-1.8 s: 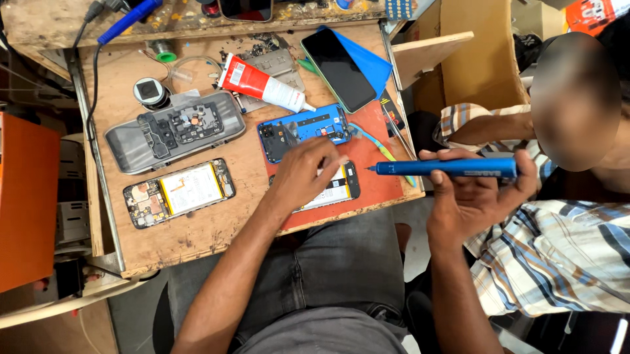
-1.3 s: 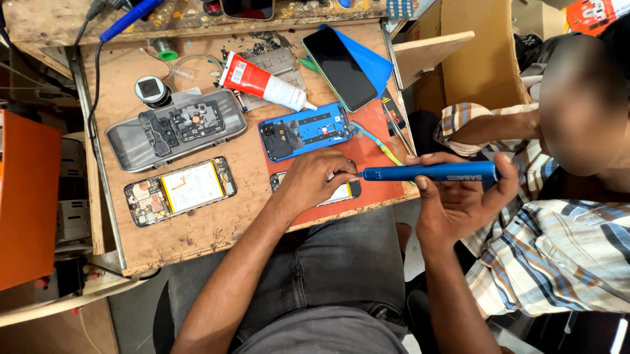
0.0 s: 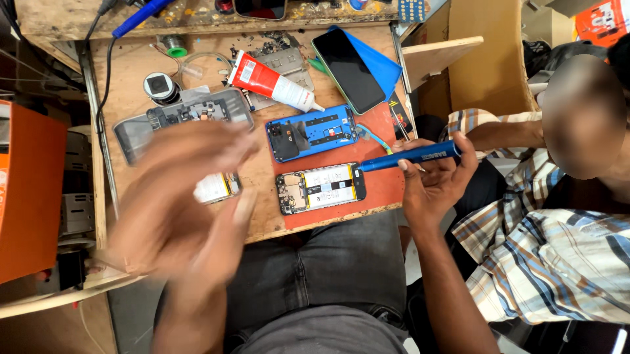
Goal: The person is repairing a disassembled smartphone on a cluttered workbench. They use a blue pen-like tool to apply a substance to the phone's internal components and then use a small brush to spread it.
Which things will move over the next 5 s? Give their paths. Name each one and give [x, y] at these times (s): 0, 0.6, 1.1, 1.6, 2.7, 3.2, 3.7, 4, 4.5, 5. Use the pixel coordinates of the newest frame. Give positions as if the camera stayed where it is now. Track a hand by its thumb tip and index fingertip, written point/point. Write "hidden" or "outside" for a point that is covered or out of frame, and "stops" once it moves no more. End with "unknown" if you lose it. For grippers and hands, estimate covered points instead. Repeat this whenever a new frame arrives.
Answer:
blue pen-shaped precision screwdriver: [411, 156] [398, 158] [399, 156] [372, 138] [460, 257] [365, 221] [313, 172] [303, 172] [303, 174] [316, 185]
black plastic motherboard cover: [286, 139] [286, 139] [286, 139] [286, 139] [412, 246] [328, 237] [299, 194] [292, 195] [293, 196] [294, 189]
left hand: [266, 167]/[259, 144] [277, 203]/[269, 174] [295, 198]/[282, 167] [282, 160]/[265, 130] [321, 304]/[307, 293] [282, 251]/[274, 244] [259, 219]/[249, 192] [279, 225]/[260, 184] [293, 219]/[271, 184] [296, 220]/[295, 201]
right hand: [400, 158]/[455, 136] [390, 160]/[431, 134] [388, 159]/[427, 134] [359, 147]/[361, 130] [398, 288]/[400, 278] [339, 241]/[335, 218] [302, 192]/[302, 174] [294, 191]/[294, 164] [292, 192]/[293, 164] [305, 193]/[299, 177]

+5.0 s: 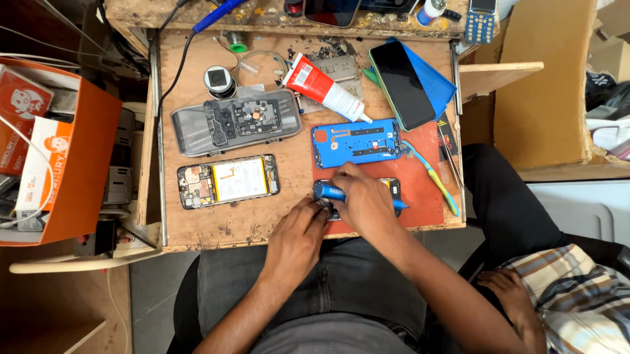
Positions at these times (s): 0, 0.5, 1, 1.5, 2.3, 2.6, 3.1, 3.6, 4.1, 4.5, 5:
blue pen-shaped precision screwdriver: [346, 196] [370, 206] [375, 206] [378, 211] [388, 208] [395, 220] [388, 169] [403, 127] [420, 166] [409, 184] [407, 189]
left hand: [323, 227]/[325, 208] [317, 241]/[320, 222] [320, 237]/[327, 217] [322, 233]/[328, 201] [313, 243]/[330, 201] [311, 242]/[330, 201] [322, 236]/[332, 197] [335, 234]/[333, 202] [338, 213]/[331, 188] [344, 212]/[330, 205] [343, 214]/[332, 206]
right hand: [335, 201]/[331, 185] [349, 208]/[325, 187] [352, 215]/[329, 188] [360, 219]/[334, 191] [372, 219]/[347, 197] [383, 230]/[347, 211] [395, 192]/[385, 137] [392, 126]/[443, 103] [416, 161]/[482, 141] [407, 181]/[463, 154] [404, 186]/[461, 153]

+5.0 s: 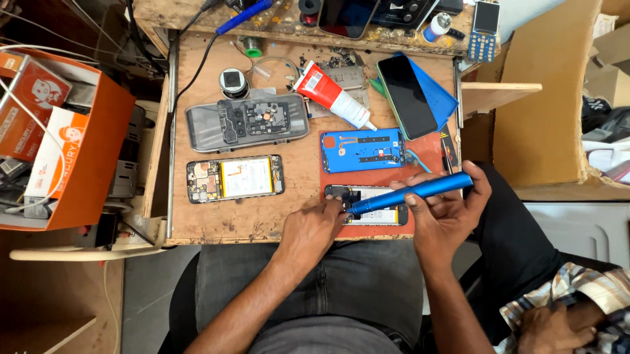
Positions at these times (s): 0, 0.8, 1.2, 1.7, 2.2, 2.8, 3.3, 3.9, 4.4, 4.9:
blue pen-shaped precision screwdriver: [411, 194] [405, 198] [406, 198] [405, 199] [404, 198] [398, 201] [396, 200] [403, 172] [378, 181] [379, 176]
left hand: [346, 216]/[336, 209] [342, 216]/[335, 202] [343, 216]/[335, 201] [343, 217]/[334, 202] [342, 218]/[335, 202] [341, 218]/[334, 202] [335, 221]/[331, 200] [332, 242]/[341, 203] stops
right hand: [407, 191]/[464, 161] [397, 200]/[451, 172] [399, 199]/[453, 171] [394, 201]/[449, 174] [395, 202]/[451, 173] [389, 203]/[440, 175] [386, 202]/[439, 174] [394, 171]/[443, 144] [361, 186]/[395, 160] [362, 182]/[401, 155]

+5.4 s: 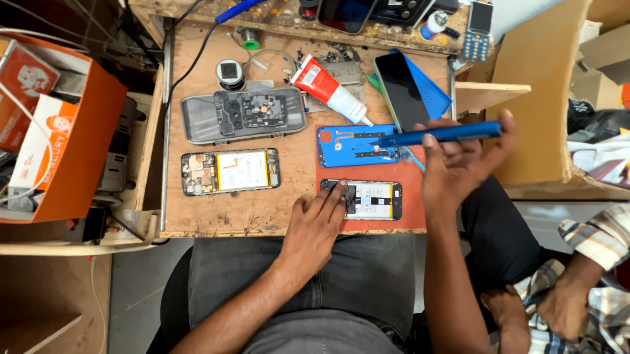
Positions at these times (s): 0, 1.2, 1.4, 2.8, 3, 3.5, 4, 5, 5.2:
blue pen-shaped precision screwdriver: [440, 135] [418, 145] [418, 145] [423, 148] [423, 149] [421, 149] [420, 149] [410, 173] [399, 175]
left hand: [325, 230]/[337, 203] [349, 160]/[347, 156] [349, 161]/[347, 156] [348, 162]/[348, 158] [349, 162]/[348, 160] [347, 161]/[348, 158] [349, 163]/[349, 160] [321, 179]/[320, 176] [322, 185]/[316, 181]
right hand: [423, 137]/[494, 120] [406, 144]/[475, 124] [406, 145]/[474, 125] [411, 148]/[483, 131] [411, 148]/[481, 132] [408, 148]/[479, 130] [410, 148]/[478, 129] [401, 176]/[458, 153] [391, 177]/[440, 146]

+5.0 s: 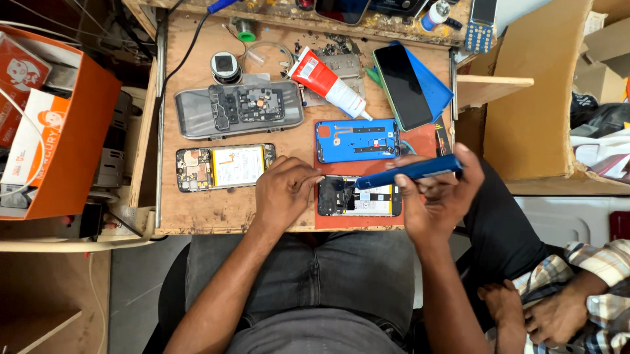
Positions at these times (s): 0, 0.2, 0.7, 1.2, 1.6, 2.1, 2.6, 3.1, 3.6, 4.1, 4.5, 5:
blue pen-shaped precision screwdriver: [408, 172] [396, 174] [393, 176] [381, 184] [378, 187] [402, 185] [398, 188] [393, 190] [385, 189] [380, 205] [382, 203] [417, 195]
left hand: [317, 178]/[317, 174] [318, 184]/[312, 180] [318, 183]/[316, 177] [330, 193]/[323, 188] [333, 198]/[327, 194] [336, 199]/[332, 194] [341, 202]/[335, 197] [337, 205]/[333, 198] [321, 188]/[325, 182] [345, 155]/[345, 150] [349, 164]/[346, 151] [328, 168]/[321, 165]
right hand: [399, 175]/[458, 151] [389, 175]/[439, 144] [384, 178]/[430, 148] [369, 187]/[410, 168] [368, 190]/[406, 171] [394, 185]/[461, 167] [388, 189]/[446, 170] [384, 193]/[440, 171] [373, 192]/[418, 162] [369, 208]/[413, 198] [369, 208]/[411, 195] [405, 193]/[475, 184]

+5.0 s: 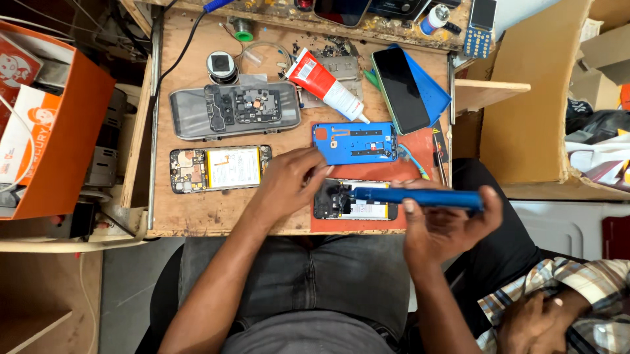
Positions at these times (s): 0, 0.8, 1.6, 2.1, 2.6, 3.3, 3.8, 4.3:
blue pen-shaped precision screwdriver: [417, 198] [385, 178] [357, 190] [334, 188] [347, 181] [439, 259] [420, 268] [413, 270]
left hand: [328, 169]/[321, 166] [321, 186]/[319, 180] [314, 153]/[314, 144] [348, 145]/[346, 145] [350, 136]/[345, 138] [328, 264]/[323, 260] [336, 261]/[332, 252] [334, 266]/[327, 259]
right hand: [405, 196]/[476, 188] [376, 181]/[437, 163] [346, 194]/[385, 180] [330, 192]/[348, 183] [338, 185]/[370, 170] [433, 262]/[504, 252] [413, 270]/[489, 261] [406, 275]/[473, 259]

